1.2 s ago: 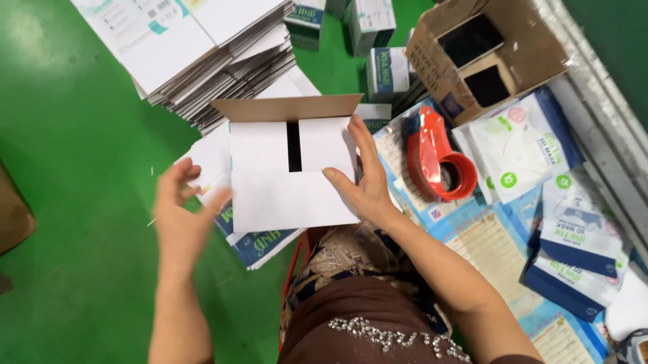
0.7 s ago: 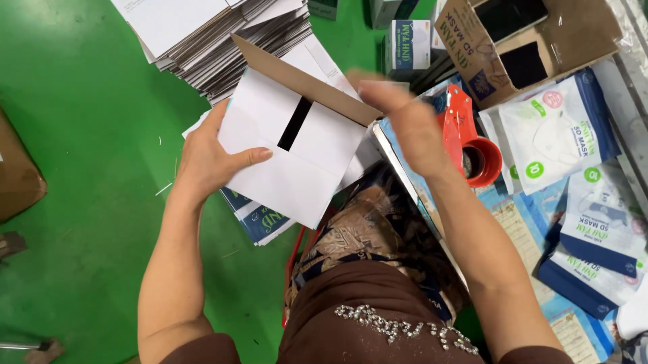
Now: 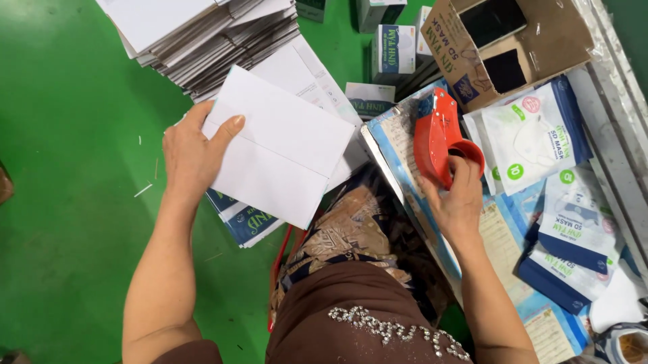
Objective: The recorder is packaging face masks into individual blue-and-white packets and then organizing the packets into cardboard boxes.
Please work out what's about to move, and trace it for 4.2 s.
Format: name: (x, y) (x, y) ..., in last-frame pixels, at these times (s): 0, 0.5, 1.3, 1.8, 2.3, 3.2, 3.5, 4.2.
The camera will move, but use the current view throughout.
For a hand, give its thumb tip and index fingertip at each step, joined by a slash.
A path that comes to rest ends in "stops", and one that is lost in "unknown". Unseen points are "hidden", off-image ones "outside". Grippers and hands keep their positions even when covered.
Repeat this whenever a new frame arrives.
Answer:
white cardboard mask box: (278, 145) (273, 146) (276, 174) (276, 174) (274, 168) (261, 109) (243, 171) (305, 127)
red tape dispenser: (443, 140) (369, 141) (308, 164) (306, 178) (284, 167) (455, 134) (492, 130) (492, 130)
left hand: (247, 120)/(225, 107) (245, 119)/(224, 109) (243, 109)/(267, 130) (198, 88)/(207, 96) (235, 117)/(217, 105) (204, 109)/(205, 113) (153, 148)/(163, 153) (265, 213)/(267, 218)
right hand: (421, 176)/(447, 156) (412, 166)/(400, 144) (352, 191)/(350, 159) (342, 195)/(343, 145) (307, 167)/(313, 138) (422, 184)/(435, 158) (406, 206)/(423, 147) (384, 211)/(359, 182)

